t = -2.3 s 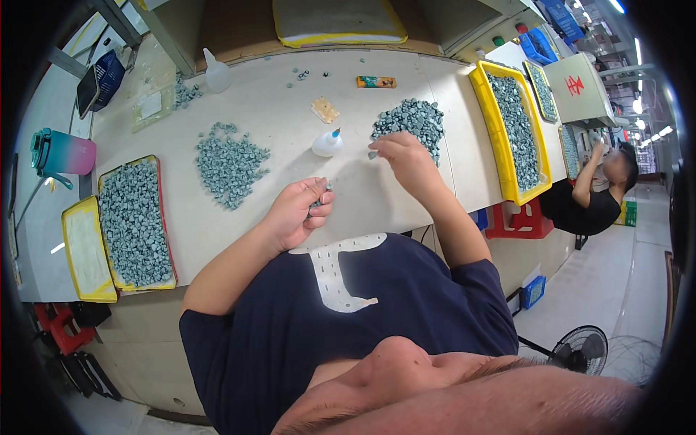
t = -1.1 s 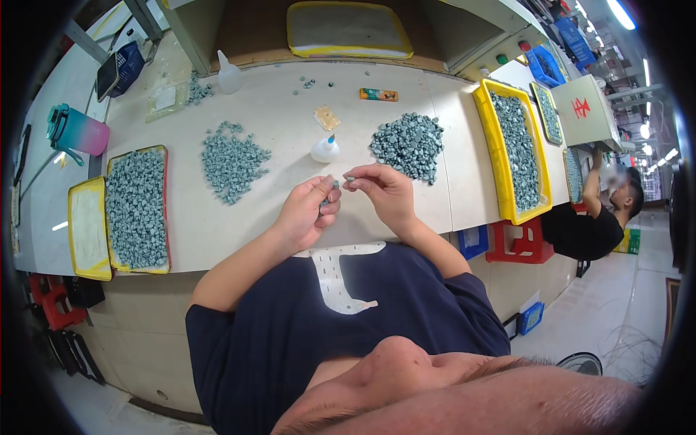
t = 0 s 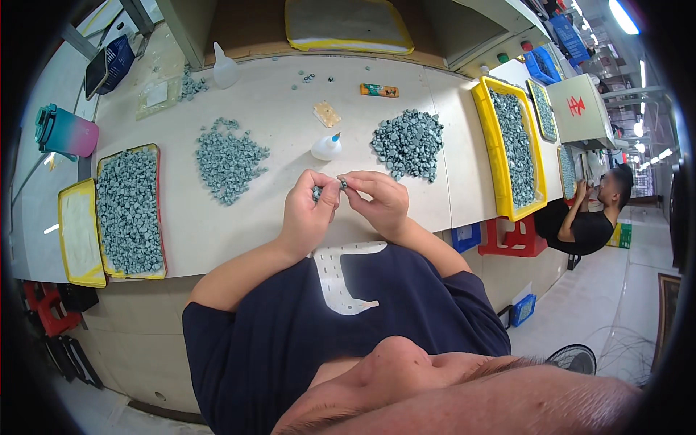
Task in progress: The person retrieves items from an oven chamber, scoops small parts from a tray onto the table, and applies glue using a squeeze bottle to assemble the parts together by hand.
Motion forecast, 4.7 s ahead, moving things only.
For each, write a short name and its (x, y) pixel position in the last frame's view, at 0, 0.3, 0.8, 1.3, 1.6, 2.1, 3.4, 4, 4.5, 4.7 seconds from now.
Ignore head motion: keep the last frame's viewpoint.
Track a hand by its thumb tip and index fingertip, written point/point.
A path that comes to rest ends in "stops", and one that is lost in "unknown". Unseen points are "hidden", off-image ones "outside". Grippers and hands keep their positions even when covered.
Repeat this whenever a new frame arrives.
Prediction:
white glue bottle with blue nozzle: (326, 147) (326, 147) (326, 147) (329, 148) (361, 156) (372, 165) (369, 180) (382, 141) (337, 144) (337, 144)
handful of small grey-green parts: (316, 194) (318, 194) (290, 187) (309, 198) (309, 202) (311, 206) hidden hidden hidden hidden
small grey-green part: (343, 185) (343, 184) (328, 180) (336, 207) stops
left hand: (335, 185)/(331, 190) (337, 185)/(331, 189) (303, 169)/(313, 177) (310, 175)/(318, 171) (314, 174)/(326, 171) (315, 174)/(320, 178) (317, 170)/(319, 190) stops
right hand: (347, 189)/(348, 182) (343, 189)/(345, 185) (347, 181)/(348, 167) (323, 164)/(331, 139) (351, 167)/(357, 145) (370, 178)/(380, 153) (378, 188)/(374, 171) (378, 156)/(387, 133) (369, 151)/(372, 135) (387, 163)/(389, 155)

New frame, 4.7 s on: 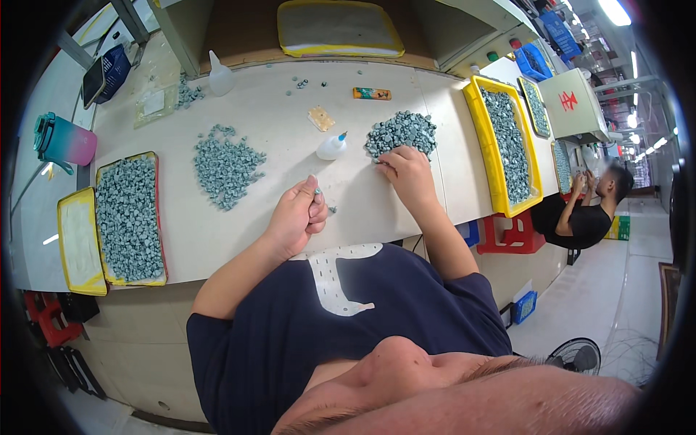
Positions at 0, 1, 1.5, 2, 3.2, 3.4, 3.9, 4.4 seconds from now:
small grey-green part: hidden (351, 143) (359, 155) (326, 187) (326, 192) (332, 186) stops
left hand: (311, 175)/(316, 198) (310, 173)/(313, 197) (308, 173)/(312, 198) (310, 174)/(316, 193) (315, 179)/(322, 197) (318, 181)/(327, 200) (324, 188)/(327, 200) (331, 194)/(330, 199)
right hand: (381, 165)/(384, 157) (353, 156)/(347, 144) (361, 162)/(362, 153) (334, 193)/(330, 182) (333, 192)/(332, 183) (338, 190)/(337, 180) stops

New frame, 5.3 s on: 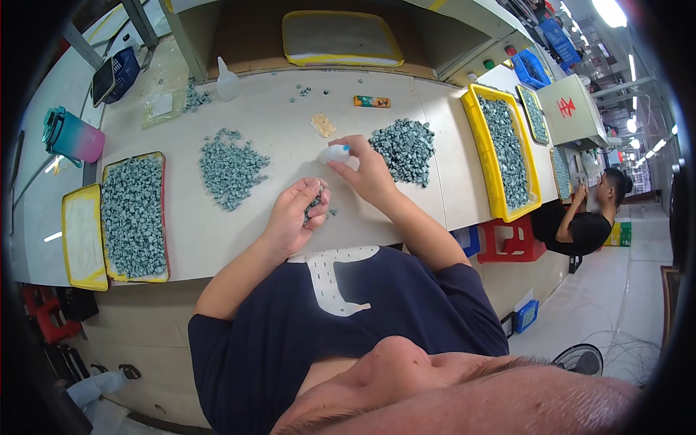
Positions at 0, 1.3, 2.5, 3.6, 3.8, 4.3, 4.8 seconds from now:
white glue bottle with blue nozzle: (338, 156) (362, 175) (362, 178) (367, 177) (366, 178) (366, 178) (353, 158)
right hand: (329, 168)/(338, 144) (351, 189)/(355, 160) (352, 192)/(354, 164) (374, 187)/(371, 167) (374, 186)/(368, 168) (378, 184)/(369, 168) (349, 165)/(356, 142)

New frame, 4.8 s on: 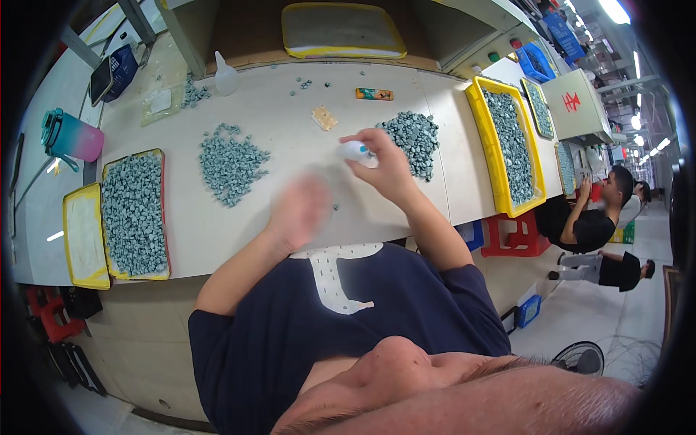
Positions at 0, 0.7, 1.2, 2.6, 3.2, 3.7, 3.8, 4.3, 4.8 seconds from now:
white glue bottle with blue nozzle: (356, 152) (325, 153) (325, 153) (325, 153) (325, 153) (348, 154) (356, 157) (375, 162) (376, 165)
small grey-green part: hidden hidden (351, 177) (339, 185) (336, 192) hidden hidden hidden hidden
left hand: (318, 182)/(320, 184) (322, 182)/(324, 188) (324, 182)/(327, 189) (329, 187)/(331, 193) (328, 191)/(326, 196) (319, 184)/(324, 185) (321, 184)/(327, 188) (294, 166)/(302, 172) (290, 170)/(292, 159)
right hand: (351, 159)/(358, 136) (379, 161)/(372, 152) (357, 178)/(357, 169) (344, 190)/(343, 186) (351, 169)/(354, 163) (338, 165)/(347, 145) (348, 169)/(359, 150) (368, 171)/(375, 154) (363, 174)/(371, 153)

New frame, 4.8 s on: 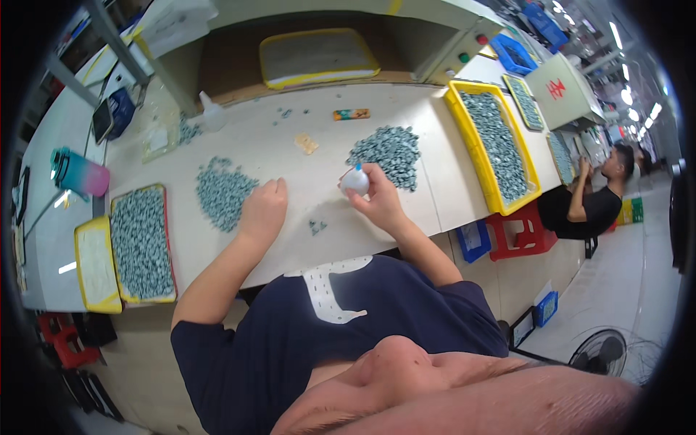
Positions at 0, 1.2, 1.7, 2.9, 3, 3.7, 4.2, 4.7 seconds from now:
white glue bottle with blue nozzle: (355, 182) (344, 181) (344, 183) (343, 188) (344, 186) (343, 188) (359, 168) (315, 176)
left hand: (278, 196)/(280, 185) (294, 196)/(302, 190) (294, 195)/(303, 190) (296, 197)/(304, 196) (296, 197)/(303, 196) unknown
right hand: (345, 192)/(351, 171) (339, 193)/(344, 172) (336, 194)/(342, 173) (353, 197)/(351, 176) (356, 195)/(352, 177) (363, 194)/(349, 179) (359, 182)/(365, 157) (320, 187)/(321, 166)

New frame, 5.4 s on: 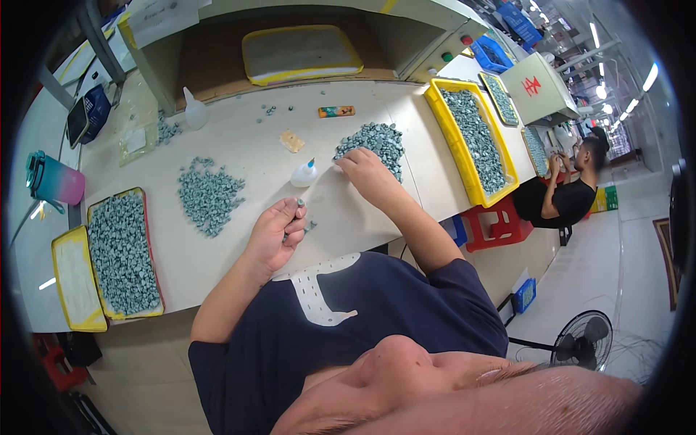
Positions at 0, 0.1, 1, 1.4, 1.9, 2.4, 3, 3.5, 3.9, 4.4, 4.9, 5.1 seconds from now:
handful of small grey-green parts: hidden hidden hidden hidden (278, 212) (282, 219) (284, 219) (286, 219) (291, 219) (291, 221) (291, 223) (278, 212)
small grey-green part: hidden (345, 172) (311, 187) (306, 191) (305, 196) (308, 202) (309, 196) (307, 201) (308, 202) (303, 198) (312, 194) (306, 211)
left hand: (292, 202)/(298, 206) (292, 201)/(298, 205) (292, 194)/(297, 193) (293, 195)/(298, 193) (293, 198)/(300, 197) (300, 207)/(301, 201) (295, 198)/(310, 208) (296, 204)/(306, 214) (303, 203)/(302, 208) (298, 200)/(302, 211) (296, 199)/(302, 209) (278, 193)/(291, 195)
right hand: (350, 174)/(340, 165) (349, 174)/(343, 165) (318, 192)/(318, 185) (313, 198)/(315, 191) (309, 201)/(314, 198) (310, 204)/(319, 202) (314, 200)/(316, 195) (313, 205)/(312, 198) (312, 204)/(313, 199) (312, 203)/(311, 197) (319, 199)/(320, 193) (316, 211)/(315, 204)

